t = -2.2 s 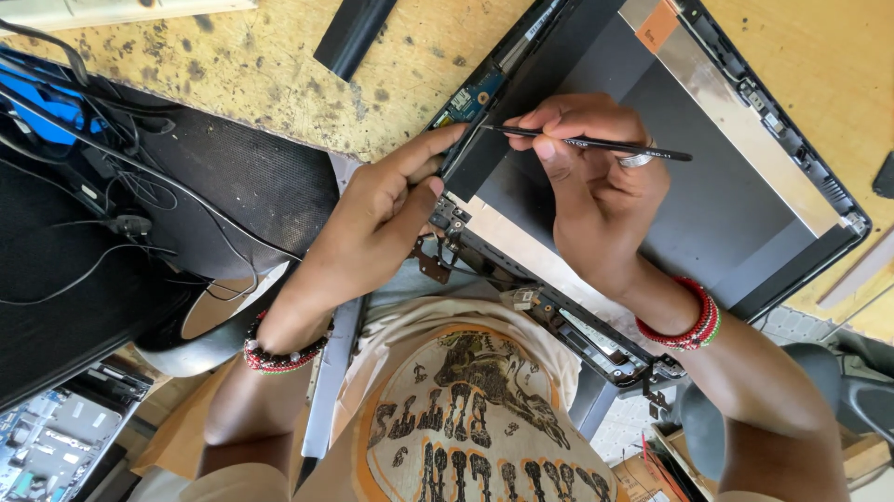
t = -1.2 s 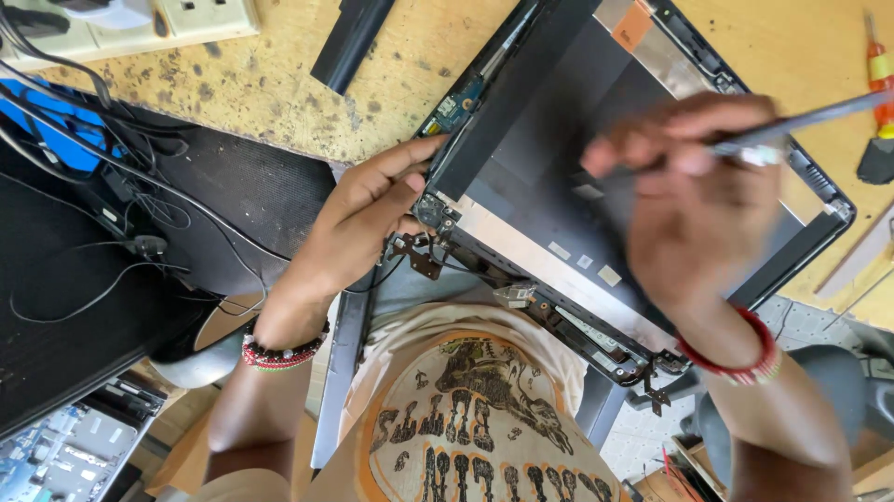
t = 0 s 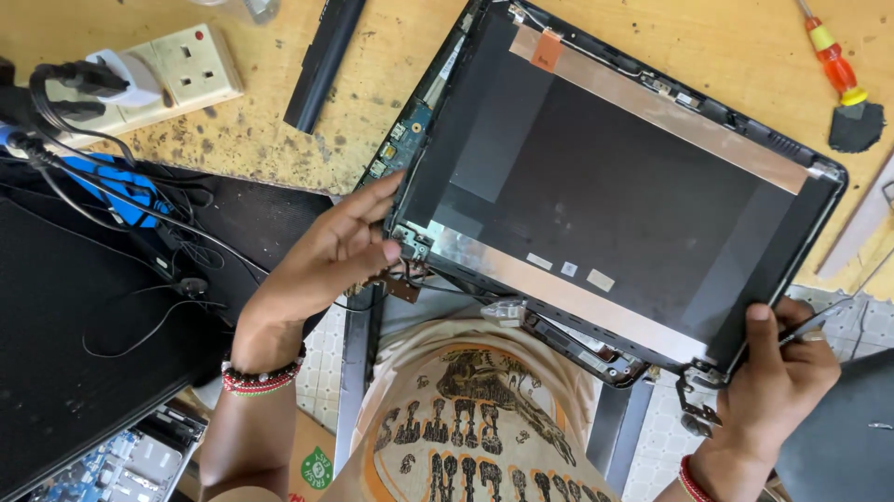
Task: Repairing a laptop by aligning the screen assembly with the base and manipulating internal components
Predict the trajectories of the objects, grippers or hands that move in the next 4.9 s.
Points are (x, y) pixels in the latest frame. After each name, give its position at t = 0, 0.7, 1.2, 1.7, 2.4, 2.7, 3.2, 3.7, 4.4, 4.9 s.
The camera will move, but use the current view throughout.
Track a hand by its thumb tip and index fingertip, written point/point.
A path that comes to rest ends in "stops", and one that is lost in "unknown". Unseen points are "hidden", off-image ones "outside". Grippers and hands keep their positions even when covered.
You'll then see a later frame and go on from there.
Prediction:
black laptop screen lid with foil strips: (615, 188) (625, 170) (620, 162) (624, 161) (623, 163) (619, 165) (612, 159) (588, 139) stops
black tweezers: (807, 325) (794, 300) (794, 297) (791, 300) (791, 301) (789, 299) (790, 293) (844, 287) (814, 242) (814, 242)
red and yellow screwdriver: (831, 59) (831, 59) (831, 59) (831, 59) (831, 59) (831, 59) (831, 59) (831, 59) (831, 59) (799, 30)
metal laptop hinge bracket: (402, 268) (410, 260) (406, 247) (420, 238) (427, 233) (418, 241) (398, 231) (403, 244) stops
thin black display cable with connector: (454, 293) (454, 293) (454, 293) (454, 293) (462, 268) (459, 242) (349, 301) (370, 314) (408, 292) (435, 275)
left hand: (396, 252)/(404, 176) (415, 263)/(410, 167) (415, 269)/(406, 165) (445, 259)/(434, 181) (446, 257)/(450, 246) (429, 249)/(432, 235) (368, 243)/(369, 241) (407, 285)/(403, 295) (441, 279)/(402, 249) (447, 274)/(418, 247)
right hand: (755, 306)/(784, 371) (767, 280)/(759, 307) (768, 277)/(758, 287) (763, 279)/(756, 285) (761, 282)/(754, 290) (760, 282)/(758, 279) (761, 279)/(750, 286) (842, 276)/(873, 257) outside (788, 38)/(809, 30)

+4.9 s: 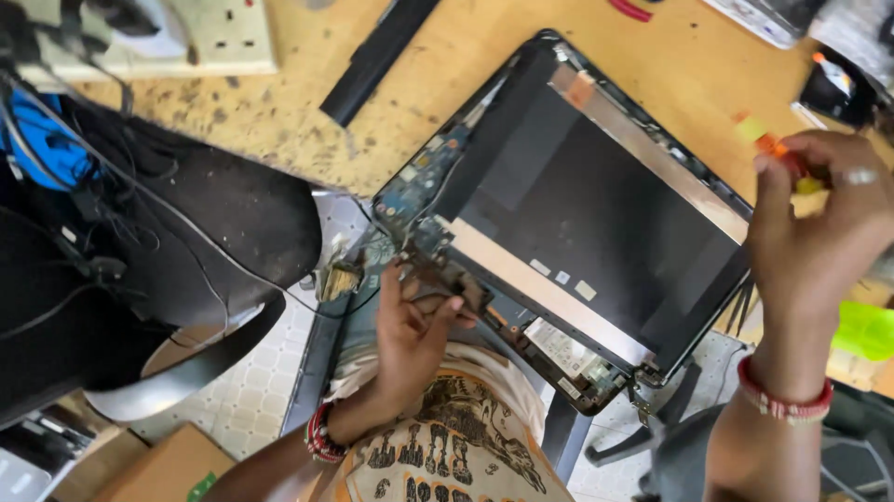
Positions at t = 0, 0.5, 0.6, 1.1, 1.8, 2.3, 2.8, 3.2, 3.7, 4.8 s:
red and yellow screwdriver: (775, 149) (466, 216) (464, 216) (462, 214) (458, 211) (463, 203) (473, 196) (463, 203) (491, 200) (509, 235)
metal laptop hinge bracket: (423, 258) (432, 230) (432, 230) (432, 231) (430, 235) (432, 235) (431, 238) (433, 232) stops
thin black display cable with connector: (426, 297) (426, 275) (429, 277) hidden hidden hidden hidden hidden hidden hidden
left hand: (459, 299)/(434, 269) (450, 285)/(410, 254) (449, 284)/(406, 247) (454, 268)/(411, 213) stops
right hand: (768, 154)/(787, 152) (468, 225)/(461, 222) (463, 225)/(457, 222) (465, 222)/(457, 226) (444, 223)/(462, 220) (440, 217)/(482, 210) (450, 221)/(436, 215) (447, 213)/(461, 208) (488, 207)/(463, 213) (505, 243)/(478, 246)

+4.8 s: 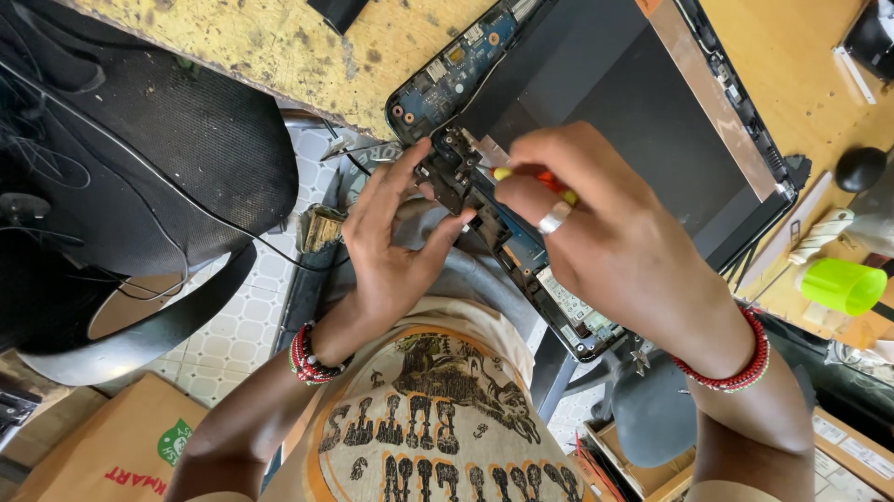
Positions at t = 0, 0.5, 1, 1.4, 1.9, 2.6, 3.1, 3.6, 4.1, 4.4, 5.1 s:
red and yellow screwdriver: (538, 177) (509, 178) (538, 166) (518, 171) (566, 161) (549, 163) (515, 175) (550, 157) (567, 157) (607, 152) (602, 148)
metal laptop hinge bracket: (447, 170) (446, 170) (447, 171) (450, 169) (451, 171) (450, 172) (450, 172) (450, 169) (459, 164) (450, 157) (330, 97)
left hand: (470, 207)/(422, 146) (468, 208)/(421, 144) (473, 207)/(423, 146) (472, 208)/(429, 146) (477, 208)/(430, 145) (470, 206)/(428, 145) (473, 206)/(427, 145) (473, 205)/(428, 144) (479, 205)/(439, 136) (469, 201)/(410, 126) (359, 127)/(275, 60)
right hand: (543, 187)/(512, 190) (510, 185)/(513, 193) (508, 187)/(511, 173) (513, 184)/(522, 175) (572, 167)/(537, 180) (550, 168)/(521, 174) (540, 182)/(529, 185) (531, 180)/(526, 163) (565, 153)/(541, 177) (600, 143)/(581, 169) (613, 147)/(602, 154)

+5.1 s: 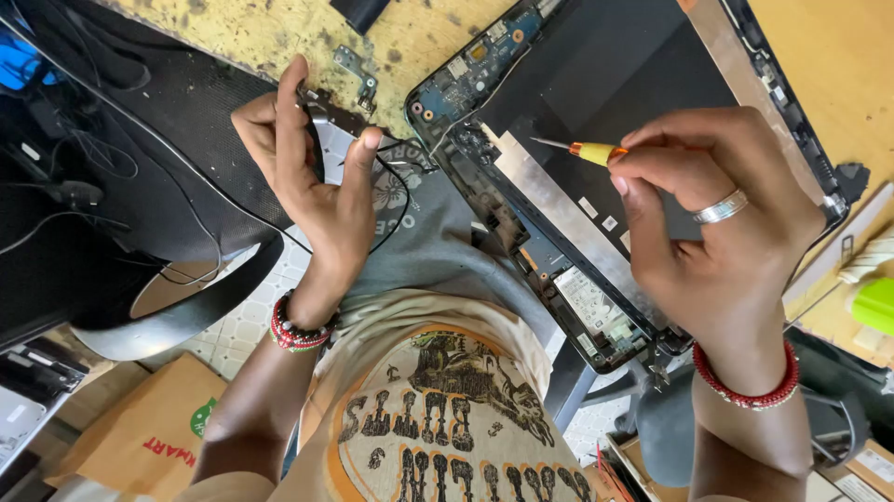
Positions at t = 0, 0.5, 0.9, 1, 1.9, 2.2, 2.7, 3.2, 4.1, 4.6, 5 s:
red and yellow screwdriver: (617, 156) (621, 154) (625, 158) (620, 160) (620, 170) (614, 171) (653, 222) (570, 366) (465, 237) (477, 222) (517, 228)
metal laptop hinge bracket: (346, 100) (353, 87) (355, 87) (356, 86) (368, 91) (382, 92) stops
thin black display cable with connector: (398, 188) (398, 188) (398, 188) (398, 188) (398, 188) (398, 188) (398, 188) (395, 166) (412, 178) (427, 180) (446, 185)
left hand: (373, 130)/(296, 64) (385, 108)/(283, 51) (387, 110)/(285, 51) (388, 111)/(285, 51) (388, 122)/(277, 52) (407, 117)/(293, 43) (378, 141)/(265, 65) (406, 182)/(357, 134) (368, 183)/(390, 183) (385, 163)/(409, 160) (398, 190)/(412, 179)
right hand: (629, 156)/(618, 163) (622, 150)/(625, 147) (620, 151)/(626, 139) (614, 154)/(622, 143) (612, 166)/(628, 151) (608, 167)/(621, 149) (655, 216)/(677, 215) (571, 373)/(580, 337) (425, 214)/(449, 163) (437, 186)/(442, 185) (465, 200)/(476, 201)

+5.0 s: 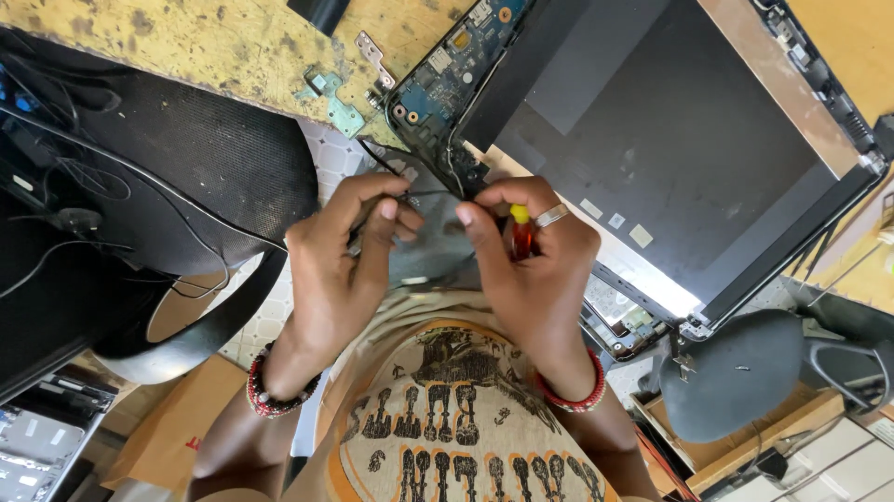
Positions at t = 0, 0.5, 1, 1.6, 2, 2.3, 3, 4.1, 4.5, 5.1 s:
red and yellow screwdriver: (522, 233) (546, 227) (550, 215) (544, 199) (538, 198) (541, 197) (543, 220) (501, 240) (518, 225) (543, 199)
thin black display cable with connector: (440, 195) (470, 201) (483, 211) (473, 211) (469, 213) (470, 212) (456, 215) (444, 199) (450, 199) (458, 230)
left hand: (389, 202)/(403, 188) (414, 216)/(419, 203) (432, 197)/(429, 178) (440, 195)/(448, 167) (431, 189)/(450, 166) (437, 191)/(453, 169) (440, 191)/(452, 167) (431, 194)/(450, 165) (439, 199)/(454, 160) (442, 193)/(450, 163)
right hand: (463, 207)/(475, 206) (497, 202)/(489, 204) (499, 185)/(492, 187) (496, 173)/(489, 180) (497, 174)/(485, 174) (496, 171)/(483, 172) (477, 205)/(476, 188) (457, 196)/(457, 193) (472, 189)/(468, 192) (494, 173)/(487, 163)

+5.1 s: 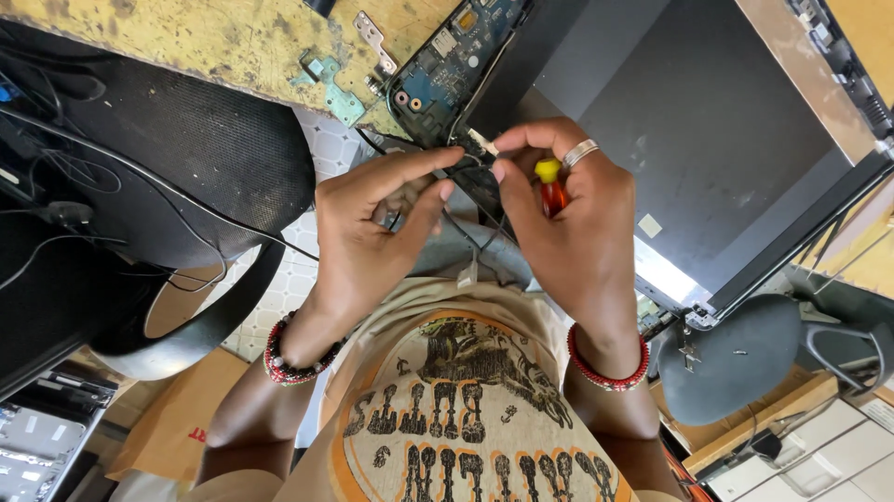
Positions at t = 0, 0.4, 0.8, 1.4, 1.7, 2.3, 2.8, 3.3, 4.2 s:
red and yellow screwdriver: (553, 190) (553, 198) (541, 206) (550, 210) (552, 213) (562, 205) (581, 160) (570, 166) (571, 179)
thin black display cable with connector: (464, 223) (468, 215) (465, 223) (459, 230) (443, 237) (439, 237) (474, 162) (484, 162) (485, 164)
left hand: (447, 184)/(455, 153) (445, 183)/(453, 150) (444, 189)/(449, 159) (440, 179)/(451, 156) (442, 174)/(449, 156) (441, 172)/(448, 156) (442, 182)/(445, 154) (459, 187)/(476, 161) (467, 173)/(471, 158)
right hand: (501, 163)/(494, 152) (502, 180)/(494, 178) (502, 176)/(481, 171) (483, 207)/(493, 176) (489, 200)/(493, 187) (506, 183)/(498, 175) (509, 154)/(505, 152) (508, 155)/(499, 160) (508, 170)/(498, 165)

